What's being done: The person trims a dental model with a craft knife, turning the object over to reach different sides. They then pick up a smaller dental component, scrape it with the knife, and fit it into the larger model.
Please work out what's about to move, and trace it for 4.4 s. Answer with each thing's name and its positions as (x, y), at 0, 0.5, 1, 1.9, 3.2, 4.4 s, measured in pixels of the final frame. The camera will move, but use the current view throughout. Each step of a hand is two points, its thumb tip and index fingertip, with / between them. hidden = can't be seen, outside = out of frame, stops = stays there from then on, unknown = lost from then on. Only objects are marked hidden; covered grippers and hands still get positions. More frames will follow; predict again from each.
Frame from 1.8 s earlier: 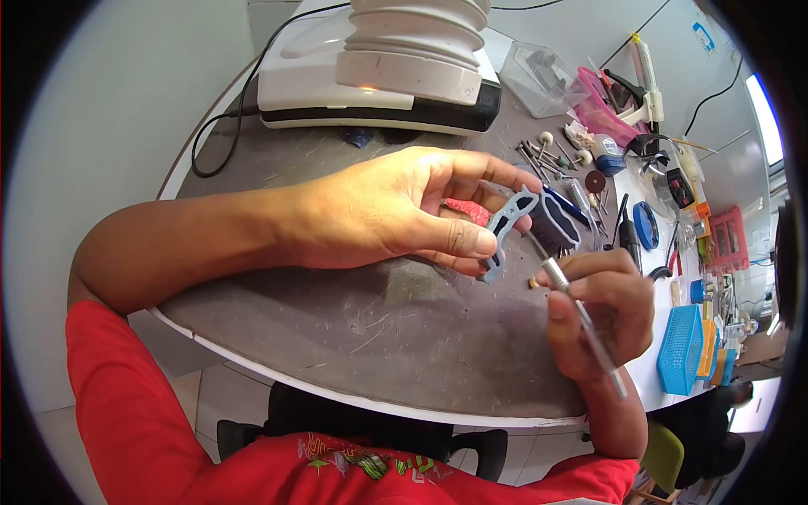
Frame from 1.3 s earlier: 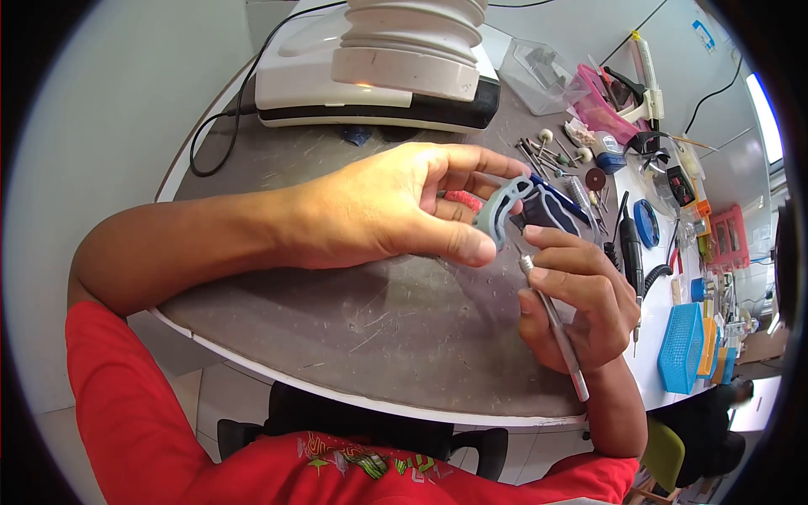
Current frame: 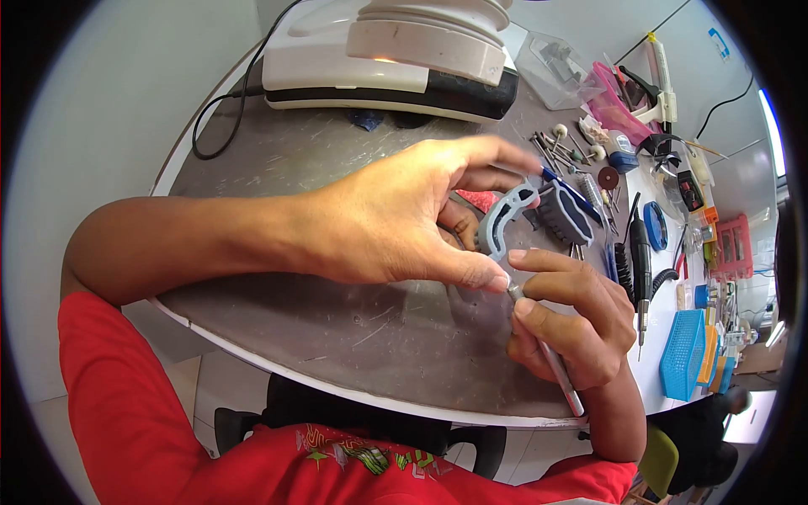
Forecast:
gray curved dental model: (500, 215) (505, 215) (509, 221) (500, 230) (490, 242) (482, 230)
silver craft knife: (545, 347) (544, 337) (546, 342) (554, 327) (532, 333) (556, 322)
left hand: (504, 288)/(527, 189) (512, 287)/(541, 193) (512, 290)/(544, 201) (495, 299)/(540, 220) (488, 291)/(525, 225) (499, 280)/(490, 185)
right hand: (506, 323)/(524, 307) (510, 316)/(531, 301) (513, 329)/(528, 307) (515, 310)/(526, 295) (497, 331)/(512, 303) (535, 267)/(542, 271)

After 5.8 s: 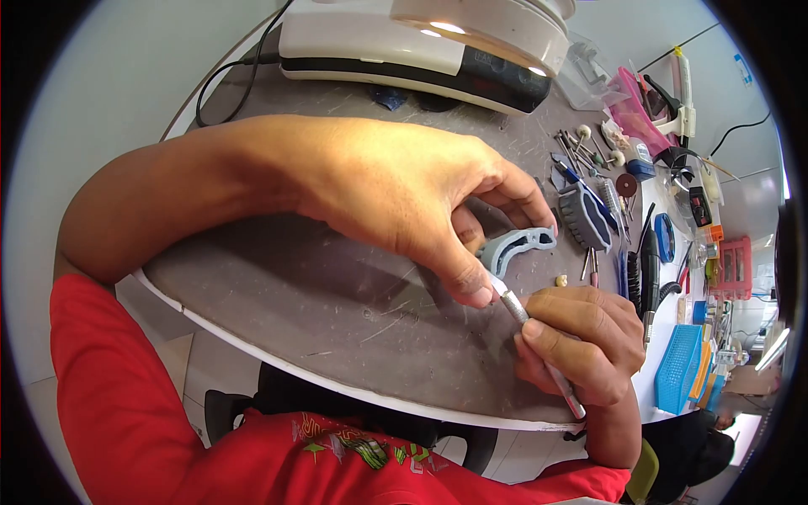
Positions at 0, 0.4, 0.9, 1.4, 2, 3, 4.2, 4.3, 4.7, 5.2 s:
gray curved dental model: (510, 244) (510, 247) (514, 232) (521, 224) (518, 223) (532, 247) (555, 227) (555, 227) (534, 222) (531, 209)
silver craft knife: (538, 345) (537, 333) (558, 327) (560, 309) (585, 275) (602, 269) (640, 288) (638, 293) (605, 326) (600, 314)
left hand: (474, 303)/(529, 234) (471, 308)/(537, 239) (490, 294)/(527, 218) (514, 289)/(526, 216) (514, 285)/(511, 173) (505, 301)/(559, 174) (558, 229)/(577, 192) (563, 221)/(578, 195) (535, 233)/(563, 196) (527, 238)/(552, 190)
right hand: (515, 332)/(531, 325) (521, 328)/(533, 318) (533, 316)/(551, 304) (546, 286)/(558, 284) (568, 257)/(577, 247) (553, 254)/(573, 217) (616, 245)/(609, 230) (629, 258)/(608, 229) (584, 272)/(606, 254) (569, 268)/(591, 255)

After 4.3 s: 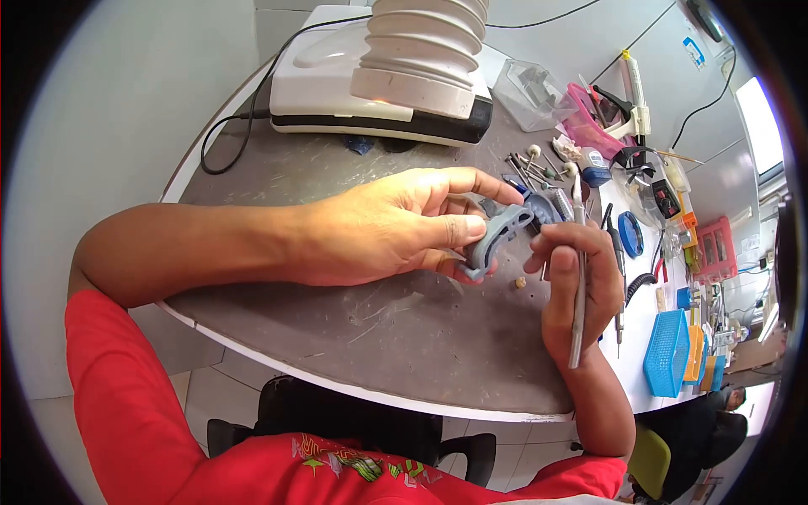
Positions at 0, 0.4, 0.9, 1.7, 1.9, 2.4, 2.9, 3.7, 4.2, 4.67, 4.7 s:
gray curved dental model: (495, 234) (478, 233) (476, 223) (491, 204) (491, 195) (503, 199) (506, 196) (521, 191) (527, 205) (511, 234) (511, 235)
silver craft knife: (581, 278) (555, 311) (552, 303) (553, 309) (555, 314) (552, 309) (565, 295) (571, 302) (586, 312) stops
left hand: (494, 226)/(517, 206) (474, 240)/(505, 209) (471, 246)/(497, 205) (487, 216)/(502, 180) (486, 217)/(499, 169) (490, 219)/(508, 183) (489, 215)/(503, 207) (503, 217)/(519, 203) (508, 242)/(517, 219) (490, 255)/(523, 234) (490, 257)/(523, 237)
right hand: (564, 249)/(547, 229) (531, 269)/(542, 249) (520, 269)/(532, 253) (523, 276)/(535, 260) (519, 285)/(534, 270) (515, 281)/(529, 273) (537, 264)/(539, 271) (550, 264)/(544, 274) (580, 275)/(565, 277) (579, 281)/(569, 283) (579, 285)/(569, 285)

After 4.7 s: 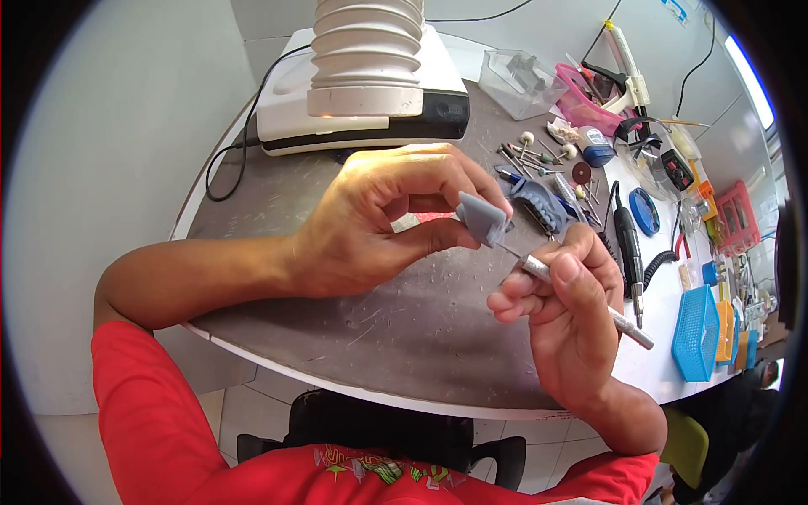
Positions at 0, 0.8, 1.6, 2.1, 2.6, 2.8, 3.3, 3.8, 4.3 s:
gray curved dental model: (482, 218) (471, 188) (457, 205) (449, 209) (442, 221) (442, 224) (438, 233) (444, 223) (481, 209)
silver craft knife: (578, 295) (560, 274) (550, 280) (546, 281) (539, 285) (538, 289) (529, 301) (550, 305) (597, 288)
left hand: (465, 244)/(493, 219) (455, 179)/(480, 152) (463, 182)/(485, 189) (463, 178)/(473, 195) (457, 193)/(461, 213) (456, 197)/(461, 216) (453, 206)/(459, 231) (448, 196)/(463, 220) (449, 222)/(492, 150)
right hand: (561, 261)/(554, 263) (521, 252)/(539, 221) (512, 249)/(525, 238) (509, 252)/(518, 244) (504, 257)/(510, 251) (505, 259)/(509, 257) (504, 286)/(501, 268) (516, 270)/(535, 266) (570, 242)/(581, 224)

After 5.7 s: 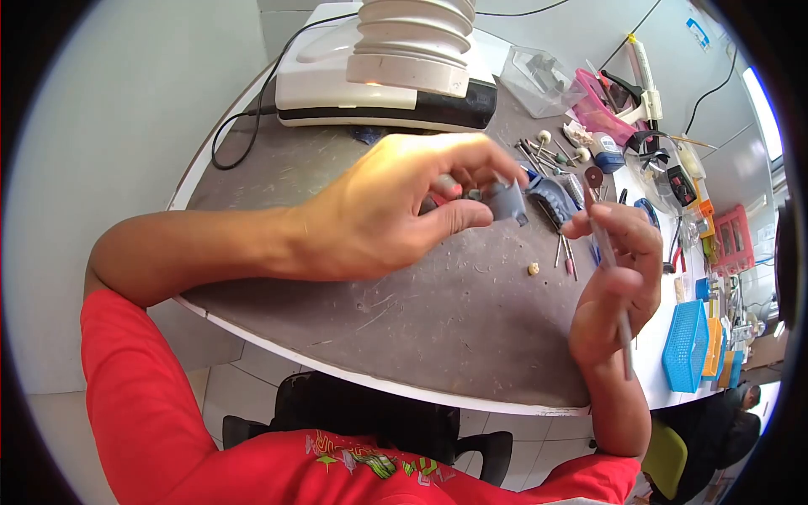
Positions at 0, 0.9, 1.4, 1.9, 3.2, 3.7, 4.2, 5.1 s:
gray curved dental model: (504, 202) (497, 207) (502, 223) (486, 237) (481, 239) (486, 236) (495, 229) (505, 211)
silver craft knife: (611, 271) (594, 283) (595, 287) (597, 280) (598, 267) (593, 284) (591, 283) (579, 296)
left hand: (482, 223)/(517, 185) (498, 201)/(520, 160) (509, 229)/(526, 188) (500, 218)/(518, 207) (504, 216)/(513, 226) (504, 213)/(517, 211) (507, 215)/(520, 201) (504, 216)/(516, 174)
right hand: (613, 271)/(600, 210) (539, 259)/(554, 240) (530, 263)/(548, 244) (539, 258)/(554, 248) (557, 249)/(561, 241) (533, 260)/(547, 245) (539, 257)/(548, 257) (524, 273)/(532, 266)

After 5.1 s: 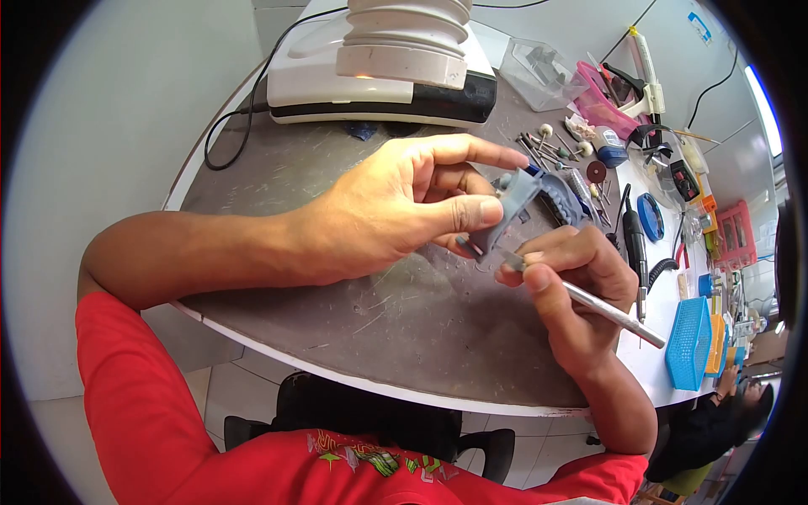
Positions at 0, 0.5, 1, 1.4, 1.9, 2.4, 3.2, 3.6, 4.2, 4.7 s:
gray curved dental model: (506, 208) (498, 198) (492, 186) (494, 204) (495, 179) (496, 182) (478, 214) (475, 218) (476, 223) (464, 230)
silver craft knife: (582, 297) (591, 278) (579, 295) (550, 334) (598, 295) (583, 291) (589, 286) (588, 300) (576, 305) (576, 296)
left hand: (505, 214)/(517, 169) (494, 191)/(512, 163) (494, 211)/(493, 168) (495, 241)/(488, 191) (499, 195)/(513, 150) (505, 198)/(519, 145) (470, 218)/(516, 187) (473, 221)/(512, 192) (485, 217)/(518, 198) (495, 211)/(505, 211)
right hand: (526, 273)/(534, 265) (543, 259)/(559, 232) (535, 262)/(555, 249) (512, 307)/(540, 284) (554, 259)/(571, 233) (538, 259)/(542, 240) (553, 257)/(574, 237) (546, 267)/(564, 251) (538, 264)/(552, 251) (535, 256)/(547, 245)

